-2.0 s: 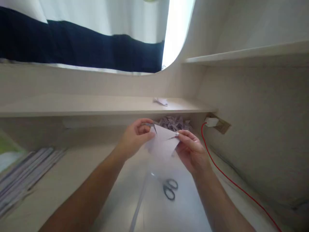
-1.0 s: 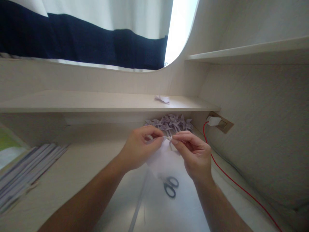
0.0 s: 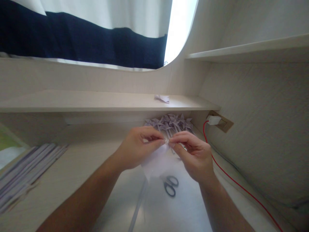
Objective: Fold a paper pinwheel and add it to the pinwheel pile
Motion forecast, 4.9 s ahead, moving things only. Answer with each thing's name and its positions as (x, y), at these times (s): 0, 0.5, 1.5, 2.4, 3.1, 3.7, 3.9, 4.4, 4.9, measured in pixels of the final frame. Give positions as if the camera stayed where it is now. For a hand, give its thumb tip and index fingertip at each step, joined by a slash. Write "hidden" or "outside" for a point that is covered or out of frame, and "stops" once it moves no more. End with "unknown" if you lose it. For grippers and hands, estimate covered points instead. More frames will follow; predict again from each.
lilac paper pinwheel head: (161, 160) (159, 160) (154, 169) (158, 135) (163, 143) (165, 144) (165, 145) (164, 145) (163, 149)
left hand: (163, 141)/(166, 144) (164, 144)/(167, 144) (160, 149)/(162, 150) (149, 124)/(145, 126) (157, 137)/(162, 138) (160, 139)/(164, 139) (160, 139)/(166, 138) (161, 139)/(163, 142) (160, 143)/(162, 146)
right hand: (171, 143)/(170, 143) (167, 145)/(168, 144) (165, 155)/(166, 150) (174, 141)/(172, 139) (173, 141)/(169, 139) (175, 141)/(171, 139) (175, 141)/(170, 139) (174, 142)/(169, 141) (174, 145)/(167, 144)

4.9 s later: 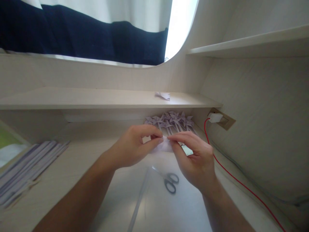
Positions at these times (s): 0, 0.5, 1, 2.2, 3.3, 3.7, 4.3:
lilac paper pinwheel head: (164, 146) (162, 151) (161, 153) (160, 157) (157, 165) (155, 166) (154, 154)
left hand: (160, 140)/(162, 143) (158, 143)/(159, 148) (156, 141)/(162, 143) (158, 146)/(159, 151) (158, 152)/(156, 158) (160, 155)/(158, 159) (151, 125)/(147, 128)
right hand: (175, 142)/(167, 141) (175, 145)/(165, 145) (175, 146)/(166, 146) (171, 147)/(168, 147) (170, 154)/(162, 157) (164, 157)/(160, 154) (166, 150)/(161, 153)

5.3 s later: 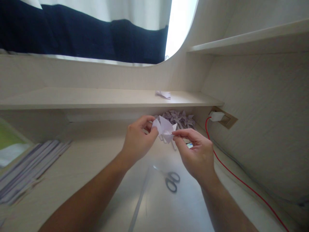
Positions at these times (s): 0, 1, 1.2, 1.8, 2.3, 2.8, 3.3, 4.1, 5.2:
lilac paper pinwheel head: (164, 129) (168, 135) (168, 136) (169, 137) (169, 138) (169, 147) (170, 137) (179, 140) (170, 133)
left hand: (155, 128)/(158, 122) (162, 131)/(167, 131) (163, 132)/(168, 131) (164, 134)/(169, 134) (163, 135)/(168, 135) (167, 138)/(172, 139) (166, 135)/(165, 127) (173, 137)/(163, 150) (167, 128)/(168, 144)
right hand: (177, 137)/(172, 135) (179, 138)/(173, 138) (179, 138)/(174, 138) (179, 138)/(173, 138) (180, 139)/(172, 139) (176, 141)/(170, 142) (178, 133)/(179, 130) (183, 135)/(185, 133) (182, 142)/(176, 140)

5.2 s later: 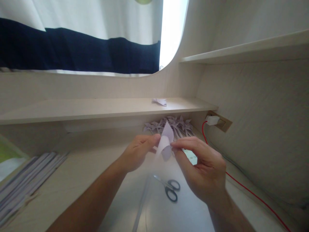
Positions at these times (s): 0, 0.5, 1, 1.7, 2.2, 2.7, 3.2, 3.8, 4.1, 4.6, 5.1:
lilac paper pinwheel head: (165, 140) (167, 148) (167, 151) (169, 148) (171, 147) (170, 147) (168, 147) (170, 145) (168, 143) (170, 176) (179, 185)
rolled paper stick: (141, 205) (141, 205) (141, 205) (141, 205) (141, 205) (141, 205) (141, 205) (141, 205) (141, 205) (141, 205) outside
left hand: (162, 136)/(164, 151) (167, 142)/(163, 161) (167, 143)/(163, 156) (166, 143)/(163, 154) (163, 144)/(164, 150) (163, 143)/(164, 150) (164, 140)/(166, 145) (164, 144)/(168, 148) (161, 140)/(164, 144) (163, 173)/(163, 177) (168, 198)/(166, 186)
right hand: (176, 149)/(170, 148) (178, 149)/(170, 148) (179, 152)/(174, 154) (180, 152)/(172, 151) (178, 149)/(172, 150) (176, 148)/(169, 150) (174, 145)/(171, 145) (173, 142)/(173, 141) (171, 143)/(171, 146) (170, 178)/(169, 186) (178, 191)/(173, 191)

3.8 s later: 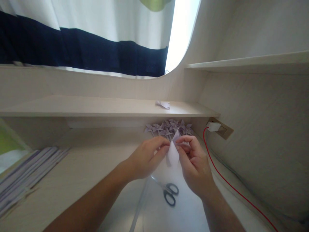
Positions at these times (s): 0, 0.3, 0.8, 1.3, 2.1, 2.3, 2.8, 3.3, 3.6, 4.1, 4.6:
lilac paper pinwheel head: (173, 148) (171, 147) (171, 180) (180, 190) (172, 170) (170, 170) (168, 170) (170, 172) (169, 172) (168, 172) (166, 171)
rolled paper stick: (139, 206) (139, 206) (139, 206) outside (156, 170) (153, 169) (154, 170) (158, 171) stops
left hand: (168, 147)/(170, 151) (165, 143)/(167, 147) (165, 175)/(163, 180) (168, 201)/(167, 188) (155, 171)/(154, 173) (157, 171)/(156, 173) (158, 171)/(156, 171) (160, 172)/(157, 176) (161, 173)/(160, 174) (160, 173)/(161, 174) (160, 173)/(163, 170)
right hand: (176, 145)/(176, 144) (175, 146)/(174, 150) (171, 181)/(169, 189) (179, 195)/(172, 194) (171, 171)/(171, 176) (171, 173)/(171, 180) (169, 173)/(168, 180) (170, 175)/(169, 181) (170, 175)/(169, 181) (168, 175)/(168, 183) (167, 168)/(167, 178)

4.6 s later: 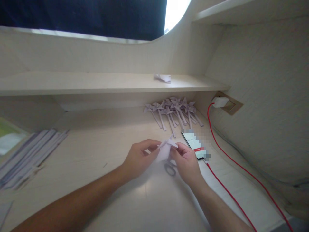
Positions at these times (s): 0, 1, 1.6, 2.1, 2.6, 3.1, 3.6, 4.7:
lilac paper pinwheel head: (166, 148) (152, 126) (164, 106) (166, 110) stops
rolled paper stick: (158, 150) (156, 148) (166, 119) (167, 126) stops
left hand: (161, 150)/(163, 147) (153, 140)/(151, 137) (150, 145)/(151, 146) (149, 145)/(149, 147) (151, 134)/(150, 134) stops
right hand: (167, 145)/(168, 154) (159, 159)/(160, 168) (166, 128)/(169, 125) (173, 124)/(176, 123) (196, 159)/(197, 149) (195, 157)/(197, 150) stops

